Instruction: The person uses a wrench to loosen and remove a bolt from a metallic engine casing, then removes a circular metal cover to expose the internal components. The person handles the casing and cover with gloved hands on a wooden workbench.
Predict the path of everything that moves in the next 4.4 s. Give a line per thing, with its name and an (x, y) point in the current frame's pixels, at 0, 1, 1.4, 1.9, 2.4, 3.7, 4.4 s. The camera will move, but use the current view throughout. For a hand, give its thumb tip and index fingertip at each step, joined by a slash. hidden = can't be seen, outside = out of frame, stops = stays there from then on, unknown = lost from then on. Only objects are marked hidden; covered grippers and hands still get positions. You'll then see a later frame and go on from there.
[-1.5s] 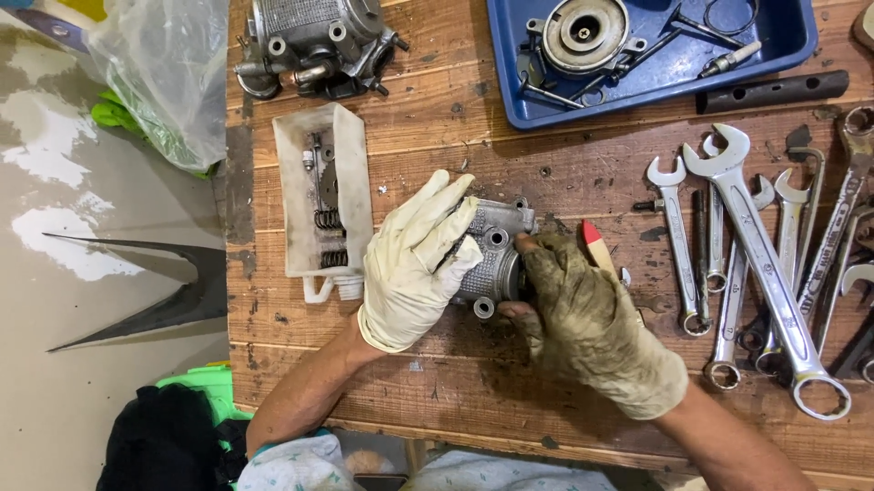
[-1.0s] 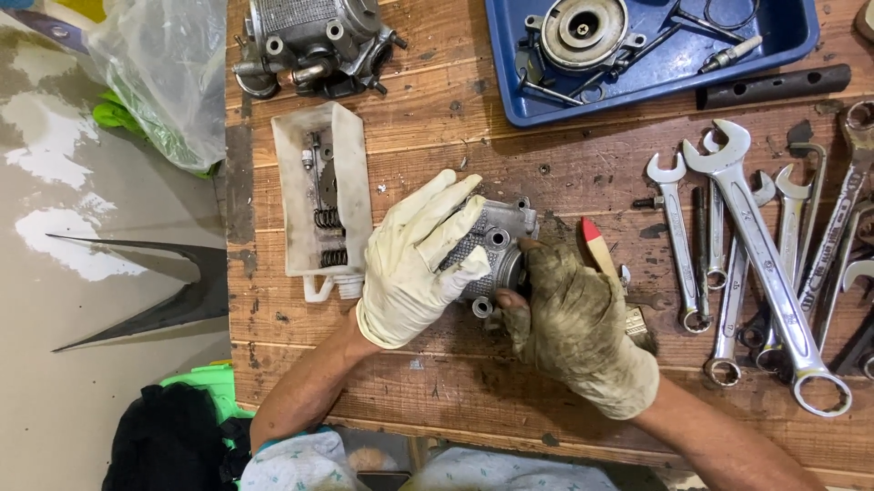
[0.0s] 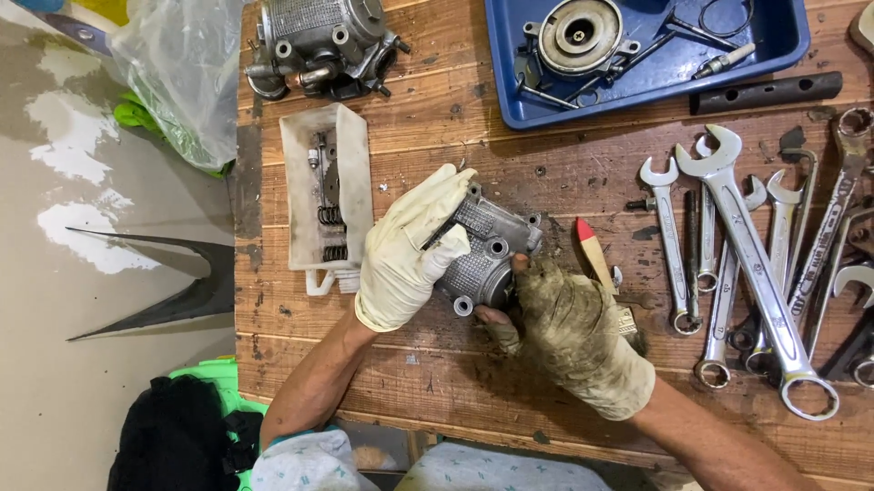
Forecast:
finned metal engine casing: (485, 252) (467, 263) (447, 263) (449, 251) (455, 247) (453, 236) (469, 234)
large silver combination wrench: (754, 267) (749, 265) (815, 247) (694, 266) (739, 256) (776, 244) (776, 246)
left hand: (474, 236)/(470, 182) (440, 218)/(469, 180) (423, 291)/(378, 163) (460, 325)/(432, 257) (454, 318)/(440, 252) (442, 309)/(433, 248) (452, 303)/(439, 248)
right hand: (483, 303)/(521, 257) (735, 269)/(743, 265) (778, 266)/(770, 281) (688, 229)/(679, 239) (686, 268)/(720, 241) (635, 233)/(683, 248) (787, 240)/(805, 250)

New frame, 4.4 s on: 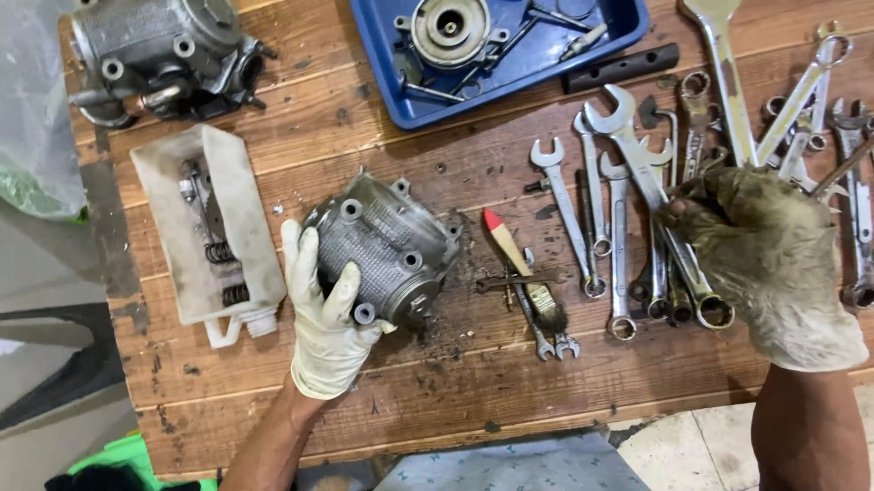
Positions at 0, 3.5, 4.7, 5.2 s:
finned metal engine casing: (385, 252) (360, 252) (360, 255) (355, 260)
large silver combination wrench: (660, 207) (559, 165) (566, 169) (626, 184)
left hand: (383, 326)/(356, 272) (417, 332)/(362, 272) (418, 333)/(365, 278) (410, 337)/(360, 280)
right hand: (667, 201)/(682, 207) (610, 190)/(635, 181) (507, 238)/(524, 225) (627, 162)/(626, 176)

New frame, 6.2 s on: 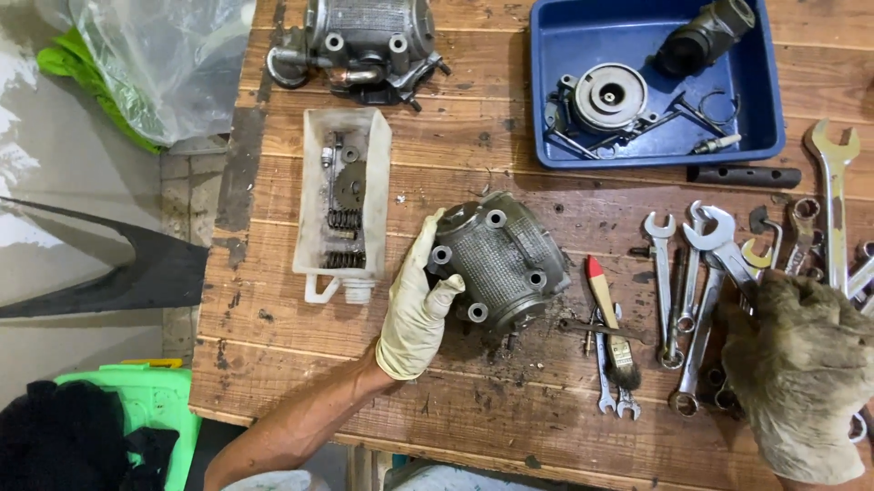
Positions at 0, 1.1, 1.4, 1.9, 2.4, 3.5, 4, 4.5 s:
finned metal engine casing: (498, 263) (505, 261) (513, 270) (538, 277) (528, 274) (524, 271) (493, 255) (496, 249)
large silver combination wrench: (765, 307) (774, 324) stops
left hand: (461, 276)/(432, 216) (502, 315)/(439, 220) (545, 349)/(474, 244) (517, 301)/(525, 228) (505, 303)/(489, 212) (521, 315)/(483, 253) (466, 275)/(425, 218) (455, 245)/(443, 199)
right hand: (733, 284)/(763, 293) (545, 303)/(558, 271) (535, 305)/(553, 275) (531, 366)/(553, 313) (517, 368)/(546, 307) (529, 374)/(552, 324) (558, 386)/(580, 335) (604, 287)/(562, 276)

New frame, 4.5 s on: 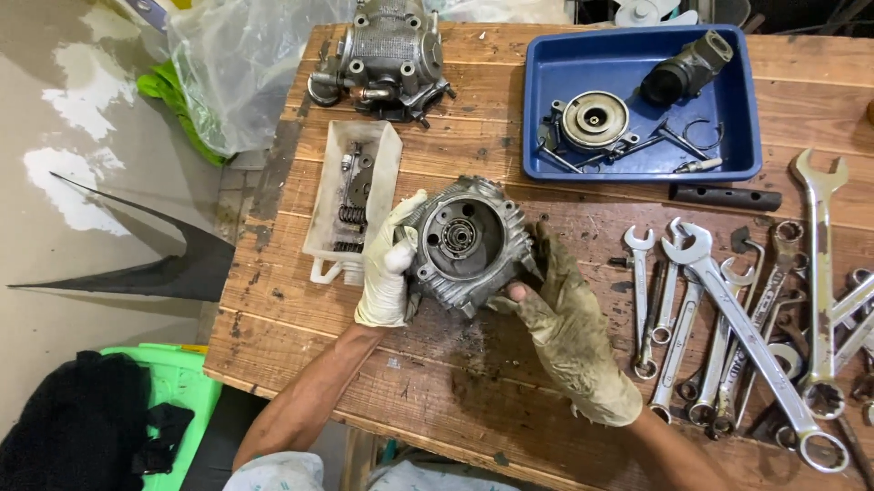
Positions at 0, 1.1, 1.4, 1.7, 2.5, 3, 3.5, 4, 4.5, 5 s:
finned metal engine casing: (467, 243) (482, 256) stops
left hand: (424, 231)/(423, 195) (434, 243)/(450, 201) stops
right hand: (570, 287)/(531, 275) (520, 280)/(549, 228) (519, 285)/(549, 229) (514, 291)/(551, 233) (517, 292)/(547, 232) (516, 288)/(546, 230) (515, 290)/(545, 232) (516, 284)/(543, 225) (524, 280)/(552, 223) (522, 278)/(551, 222)

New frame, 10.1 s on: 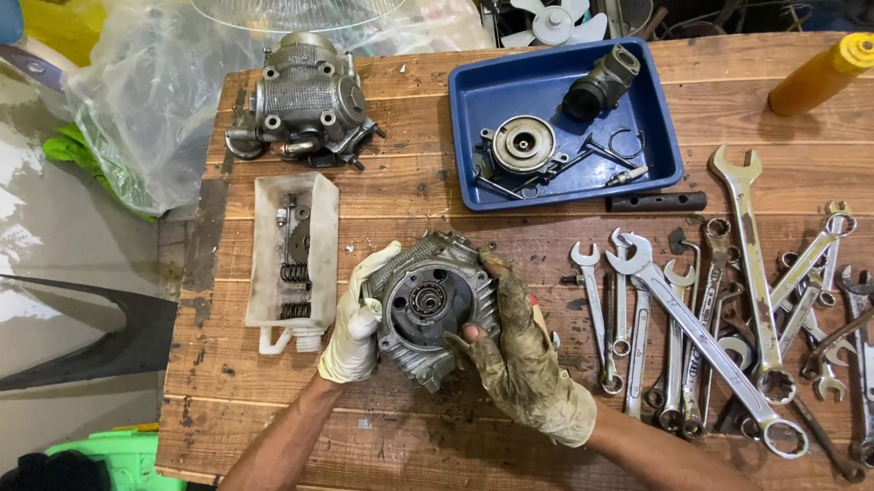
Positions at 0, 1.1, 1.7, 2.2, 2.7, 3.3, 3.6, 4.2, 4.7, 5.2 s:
finned metal engine casing: (432, 307) (430, 329) (438, 320) (437, 324) (432, 325) (437, 322) (435, 318) stops
circular metal cover: (523, 143) (514, 145) (528, 128) (530, 190) (514, 216) (509, 254) (512, 267) (534, 253) (542, 281) (486, 353)
left hand: (378, 309)/(390, 250) (389, 328)/(404, 259) (392, 311)/(398, 258) (390, 320)/(396, 266) (389, 322)/(401, 265) (395, 322)/(401, 266) (389, 308)/(398, 257) (389, 302)/(396, 253) (380, 313)/(396, 253) (378, 315)/(396, 251)
right hand: (474, 324)/(494, 266) (511, 192)/(523, 142) (498, 162)/(520, 115) (593, 173)/(549, 166) (564, 231)/(508, 189) (529, 323)/(491, 213) (511, 303)/(491, 228) (533, 277)/(541, 234) (578, 296)/(574, 236) (471, 404)/(582, 274)

